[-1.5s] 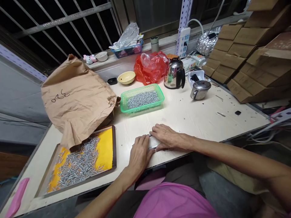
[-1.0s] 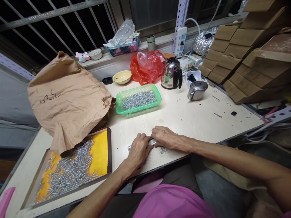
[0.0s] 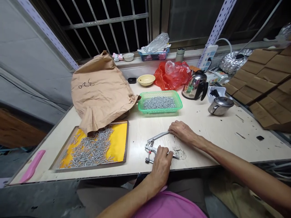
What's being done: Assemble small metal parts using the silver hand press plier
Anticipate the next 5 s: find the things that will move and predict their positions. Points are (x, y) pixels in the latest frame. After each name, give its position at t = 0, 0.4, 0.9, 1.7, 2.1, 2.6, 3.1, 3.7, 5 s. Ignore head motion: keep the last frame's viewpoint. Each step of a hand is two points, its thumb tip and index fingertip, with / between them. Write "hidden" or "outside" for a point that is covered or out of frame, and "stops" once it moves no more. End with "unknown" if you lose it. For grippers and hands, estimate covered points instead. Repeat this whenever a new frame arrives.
silver hand press plier: (154, 147) (154, 152) (156, 150) (158, 147) stops
right hand: (171, 131)/(171, 134) (150, 143)/(151, 148) (143, 147)/(141, 147) (169, 141)/(165, 141) (161, 141)/(158, 140) (161, 150)/(151, 141) (183, 147)/(177, 138) (175, 157)/(170, 148) (172, 156)/(165, 133)

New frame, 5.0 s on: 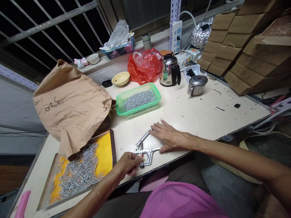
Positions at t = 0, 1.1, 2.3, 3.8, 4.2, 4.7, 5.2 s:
silver hand press plier: (147, 149) (156, 145) (145, 149) (146, 158) (146, 158) (146, 158) (146, 154)
left hand: (148, 158)/(139, 165) (153, 152)/(153, 137) (161, 155)/(163, 146) (93, 153)/(97, 152) (94, 152)/(98, 153) (122, 160)/(122, 162) (141, 161)/(139, 166)
right hand: (161, 153)/(150, 133) (166, 153)/(159, 136) (159, 141)/(158, 137) (135, 133)/(132, 131) (153, 142)/(151, 142) (155, 145)/(153, 145) (158, 147)/(155, 148)

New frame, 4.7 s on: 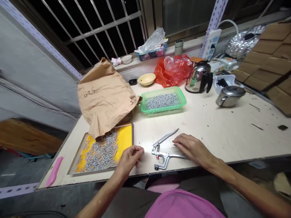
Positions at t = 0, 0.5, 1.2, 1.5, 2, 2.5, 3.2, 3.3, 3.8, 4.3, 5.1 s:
silver hand press plier: (164, 153) (165, 152) (163, 147) (162, 147) (165, 152) (164, 151) (172, 147) (174, 147) (175, 150) (164, 148) (161, 149)
left hand: (144, 149)/(142, 152) (161, 156)/(156, 161) (163, 157)/(157, 164) (163, 158)/(157, 164) (165, 158)/(158, 164) (161, 158)/(156, 166) (172, 153)/(172, 138) (175, 152)/(175, 139) (179, 151)/(174, 150) (176, 157)/(177, 148) (158, 178)/(163, 173)
right hand: (178, 144)/(174, 145) (180, 148)/(176, 147) (168, 177)/(160, 157) (167, 176)/(160, 155) (176, 161)/(168, 136) (174, 155)/(168, 138) (183, 157)/(179, 142) (182, 156)/(179, 143) (179, 151)/(182, 151) (179, 151)/(179, 143) (152, 167)/(156, 168)

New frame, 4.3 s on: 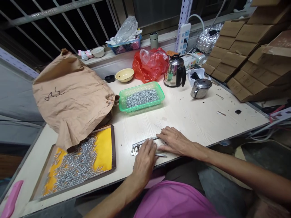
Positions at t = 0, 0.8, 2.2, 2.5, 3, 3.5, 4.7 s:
silver hand press plier: (145, 147) (142, 149) (142, 155) (142, 155) (140, 153) (140, 153) (150, 145)
left hand: (157, 155)/(158, 145) (138, 182)/(143, 176) (126, 154)/(125, 157) (137, 161)/(134, 166) (138, 162)/(134, 169) (138, 162)/(134, 170) (150, 150)/(150, 141)
right hand: (159, 149)/(159, 140) (134, 170)/(138, 170) (156, 158)/(156, 160) (156, 158)/(157, 160) (153, 153)/(155, 154) (154, 156)/(144, 134) (155, 148)/(154, 142)

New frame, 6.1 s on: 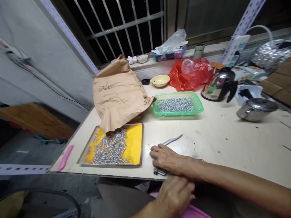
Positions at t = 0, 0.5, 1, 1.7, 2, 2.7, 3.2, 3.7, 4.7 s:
silver hand press plier: (165, 156) (165, 156) (165, 156) (164, 157) (164, 157) (165, 156) (165, 157) (164, 157) (175, 154)
left hand: (190, 195)/(194, 187) (124, 140)/(126, 140) (124, 138)/(124, 139) (158, 160)/(155, 165) (159, 161)/(156, 167) (155, 163)/(154, 166) (159, 165)/(156, 169) (162, 164)/(156, 170) (177, 160)/(179, 147)
right hand: (157, 166)/(160, 168) (158, 123)/(155, 123) (174, 148)/(171, 148) (180, 163)/(178, 165) (181, 164)/(179, 165) (181, 163)/(179, 164) (180, 166)/(175, 142) (178, 161)/(172, 143) (185, 164)/(180, 149)

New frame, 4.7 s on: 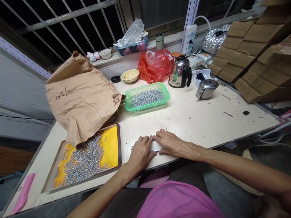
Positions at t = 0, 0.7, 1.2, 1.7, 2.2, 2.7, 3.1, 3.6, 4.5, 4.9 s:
silver hand press plier: (153, 147) (154, 145) (142, 155) stops
left hand: (154, 152)/(154, 139) (154, 148)/(153, 145) (164, 167)/(164, 155) (163, 190)/(165, 182) (102, 143)/(103, 144) (125, 150)/(126, 152) (135, 160)/(133, 166) (137, 164)/(134, 170) (138, 163)/(132, 173) (137, 164)/(132, 172)
right hand: (161, 153)/(155, 141) (156, 147)/(158, 144) (152, 132)/(154, 133) (133, 170)/(136, 170) (133, 114)/(134, 116) (156, 147)/(154, 144) (158, 154)/(155, 153) (158, 156)/(160, 161) (154, 155)/(148, 141) (155, 158)/(147, 140)

